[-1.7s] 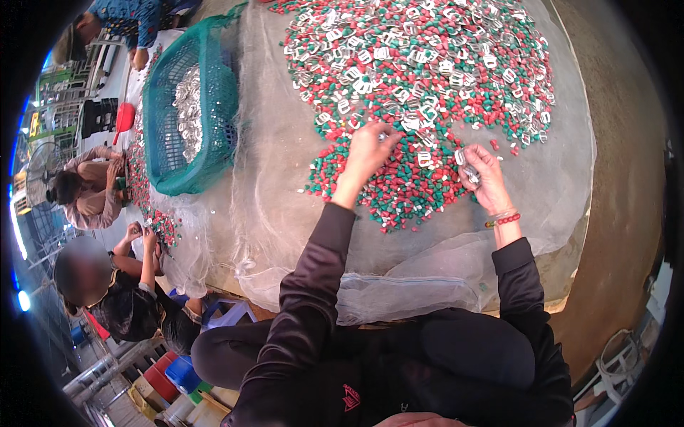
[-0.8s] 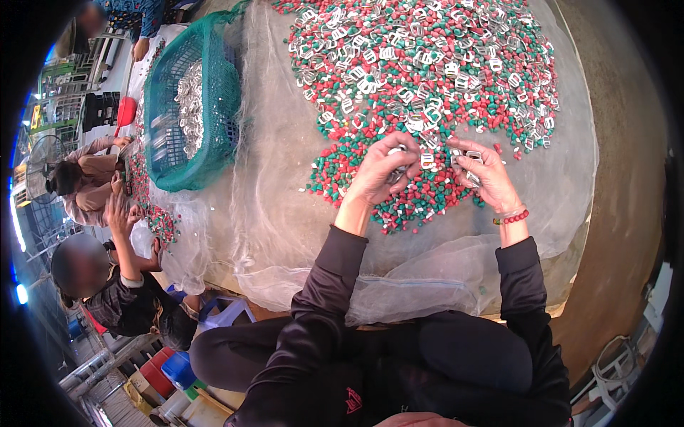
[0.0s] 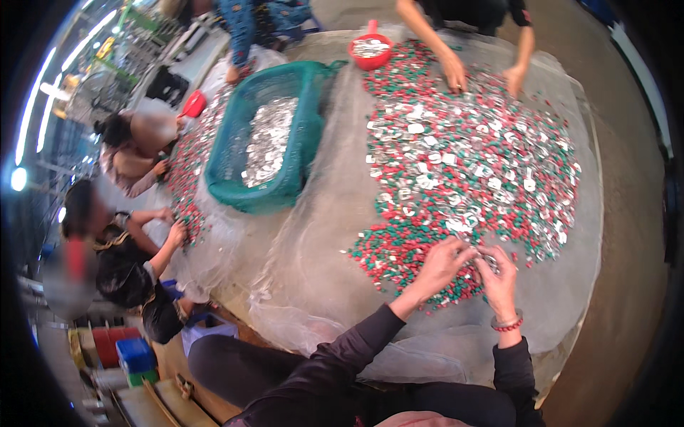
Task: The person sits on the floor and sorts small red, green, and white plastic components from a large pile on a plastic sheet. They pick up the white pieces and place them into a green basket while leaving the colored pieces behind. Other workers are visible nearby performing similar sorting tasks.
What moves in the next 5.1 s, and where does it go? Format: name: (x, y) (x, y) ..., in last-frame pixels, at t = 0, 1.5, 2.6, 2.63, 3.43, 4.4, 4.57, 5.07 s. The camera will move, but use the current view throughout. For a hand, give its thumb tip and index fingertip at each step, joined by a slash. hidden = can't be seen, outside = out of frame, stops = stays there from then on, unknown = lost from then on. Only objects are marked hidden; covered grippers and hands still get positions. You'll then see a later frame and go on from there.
bunch of silver metal buckles: (486, 264) (483, 273) (491, 276) (492, 275) (480, 285) (485, 267) (483, 273) (482, 287)
left hand: (473, 253)/(467, 252) (465, 264)/(463, 269) (473, 266)/(470, 263) (474, 264)/(471, 261) (472, 265)/(470, 266) (466, 259)/(464, 259) (469, 262)/(466, 264) (465, 269)/(468, 270)
right hand: (477, 260)/(477, 249) (470, 268)/(468, 263) (483, 266)/(480, 261) (484, 264)/(481, 260) (480, 272)/(481, 268) (478, 261)/(476, 248) (474, 268)/(472, 254) (474, 273)/(468, 261)

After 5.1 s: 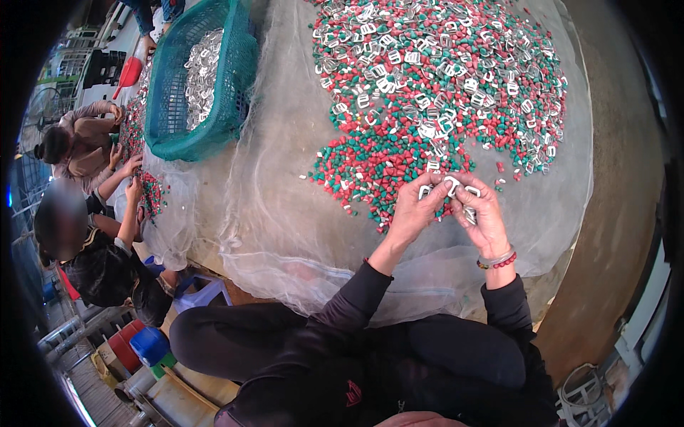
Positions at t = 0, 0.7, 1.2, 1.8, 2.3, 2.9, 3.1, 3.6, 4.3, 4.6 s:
bunch of silver metal buckles: (469, 205) (470, 198) (474, 209) (483, 199) (495, 198) (500, 206) (494, 195) (482, 200) (474, 201) (471, 193)
small handful of silver metal buckles: (425, 192) (430, 210) (431, 198) hidden hidden hidden hidden hidden hidden hidden
left hand: (446, 184)/(449, 184) (444, 185)/(442, 189) (451, 198)/(445, 190) (427, 173)/(425, 163) (156, 67)/(157, 64) (430, 131)/(434, 118) (423, 132)/(417, 132) (448, 161)/(446, 167) (464, 179)/(463, 177) (447, 163)/(444, 152)
right hand: (457, 187)/(449, 174) (454, 189)/(448, 182) (468, 191)/(464, 188) (480, 183)/(476, 174) (496, 184)/(492, 181) (504, 189)/(495, 184) (491, 182)/(485, 174) (477, 182)/(473, 170) (473, 179)/(466, 171) (470, 181)/(462, 169)

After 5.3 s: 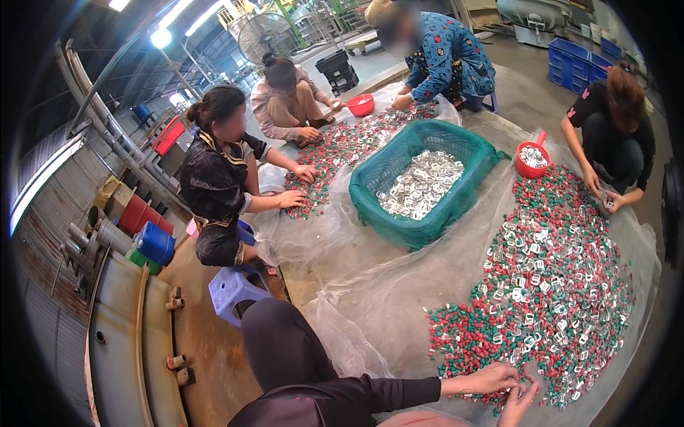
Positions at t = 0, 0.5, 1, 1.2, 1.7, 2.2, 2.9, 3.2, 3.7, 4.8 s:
bunch of silver metal buckles: hidden hidden hidden (517, 391) (506, 397) (505, 398) (503, 401) (499, 405) outside (462, 421)
left hand: (514, 385)/(515, 378) (522, 381)/(509, 386) (518, 395)/(514, 392) (512, 382)/(510, 380) (496, 398)/(490, 396) outside/(467, 424) (496, 392)/(497, 386) (493, 390)/(494, 386) (472, 409)/(482, 404) (462, 409)/(461, 404)
right hand: (517, 385)/(527, 375) (528, 383)/(535, 376) (531, 382)/(539, 374) (518, 389)/(518, 383) (504, 395)/(501, 395) (514, 382)/(514, 382) (503, 391)/(504, 388) (498, 393)/(500, 393) (503, 425)/(502, 424) (468, 416)/(462, 418)

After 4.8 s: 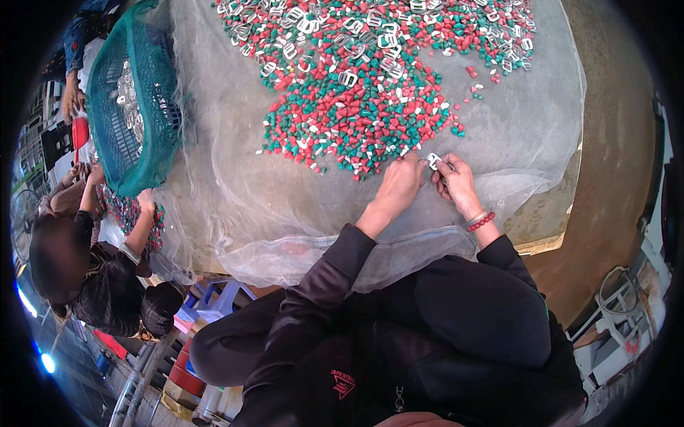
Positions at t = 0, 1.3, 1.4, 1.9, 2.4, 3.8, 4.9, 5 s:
bunch of silver metal buckles: (439, 171) (478, 125) (466, 104) hidden hidden (400, 112) (426, 93) (425, 105)
small handful of silver metal buckles: hidden hidden (328, 75) (312, 80) (315, 52) (357, 133) (368, 127) (361, 130)
left hand: (422, 165)/(415, 162) (338, 68)/(343, 72) (347, 72)/(338, 66) (322, 72)/(319, 70) (332, 46)/(334, 50) (359, 116)/(368, 111) (384, 114)/(381, 115) (382, 114)/(382, 113)
right hand: (438, 162)/(436, 168) (471, 102)/(470, 111) (452, 84)/(449, 89) (375, 102)/(377, 98) (407, 58)/(409, 33) (381, 101)/(375, 98) (402, 93)/(396, 69) (400, 103)/(396, 65)

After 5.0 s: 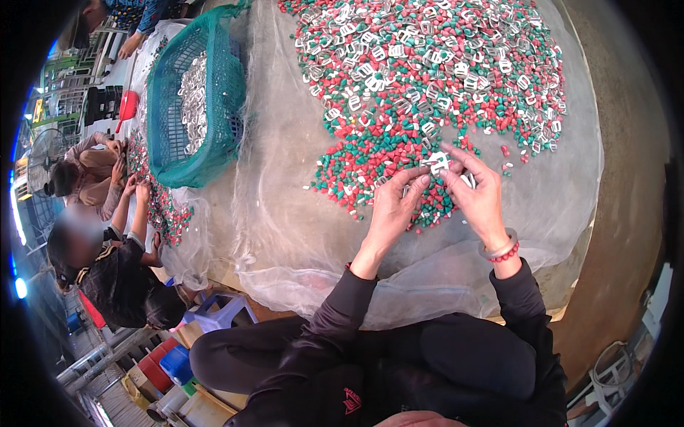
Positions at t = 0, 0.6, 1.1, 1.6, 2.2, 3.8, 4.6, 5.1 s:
bunch of silver metal buckles: (464, 178) (460, 191) (460, 188) (461, 191) (456, 201) (465, 191) (464, 190) (479, 188)
small handful of silver metal buckles: (406, 190) (406, 190) (406, 190) (404, 187) (414, 195) (418, 202) (417, 198) (426, 186)
left hand: (427, 180)/(426, 178) (422, 182)/(416, 176) (432, 188)/(428, 175) (434, 186)/(427, 166) (443, 197)/(433, 200) (436, 188)/(438, 202) (438, 192)/(442, 196) (452, 193)/(443, 180)
right hand: (444, 174)/(446, 140) (446, 168)/(439, 166) (443, 175)/(438, 174) (459, 161)/(451, 159) (463, 175)/(454, 176) (446, 187)/(448, 187) (448, 186)/(448, 183) (468, 178)/(466, 177)

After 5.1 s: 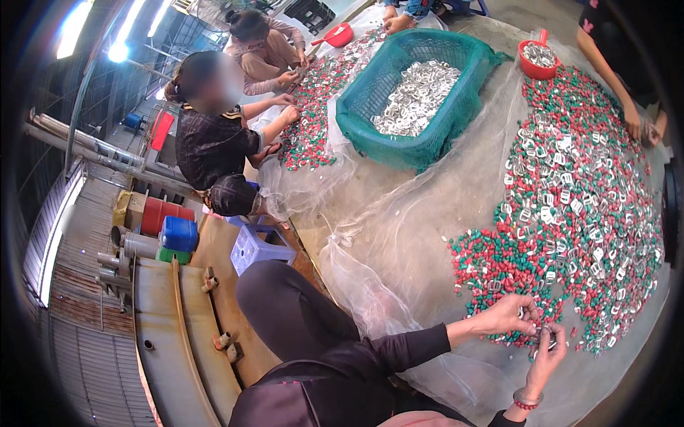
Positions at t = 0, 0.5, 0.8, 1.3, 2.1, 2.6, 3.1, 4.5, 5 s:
bunch of silver metal buckles: (545, 342) (534, 343) (528, 340) (530, 342) (536, 311) (536, 317) (546, 341) (573, 292) hidden
small handful of silver metal buckles: (523, 313) (518, 306) (514, 301) (508, 293) (501, 278) (516, 297) hidden hidden hidden
left hand: (533, 330)/(534, 318) (533, 333)/(538, 311) (510, 328)/(521, 317) (510, 281)/(519, 288) (504, 267)/(503, 271) (528, 306)/(528, 299) (548, 275)/(550, 261) (520, 231)/(510, 229) (520, 227)/(531, 222)
right hand: (545, 329)/(545, 328) (547, 323)/(546, 322) (530, 327)/(530, 330) (541, 332)/(542, 319) (530, 306)/(531, 305) (531, 311)/(542, 291) (562, 326)/(550, 331) (580, 274)/(577, 278) (533, 290)/(537, 281)

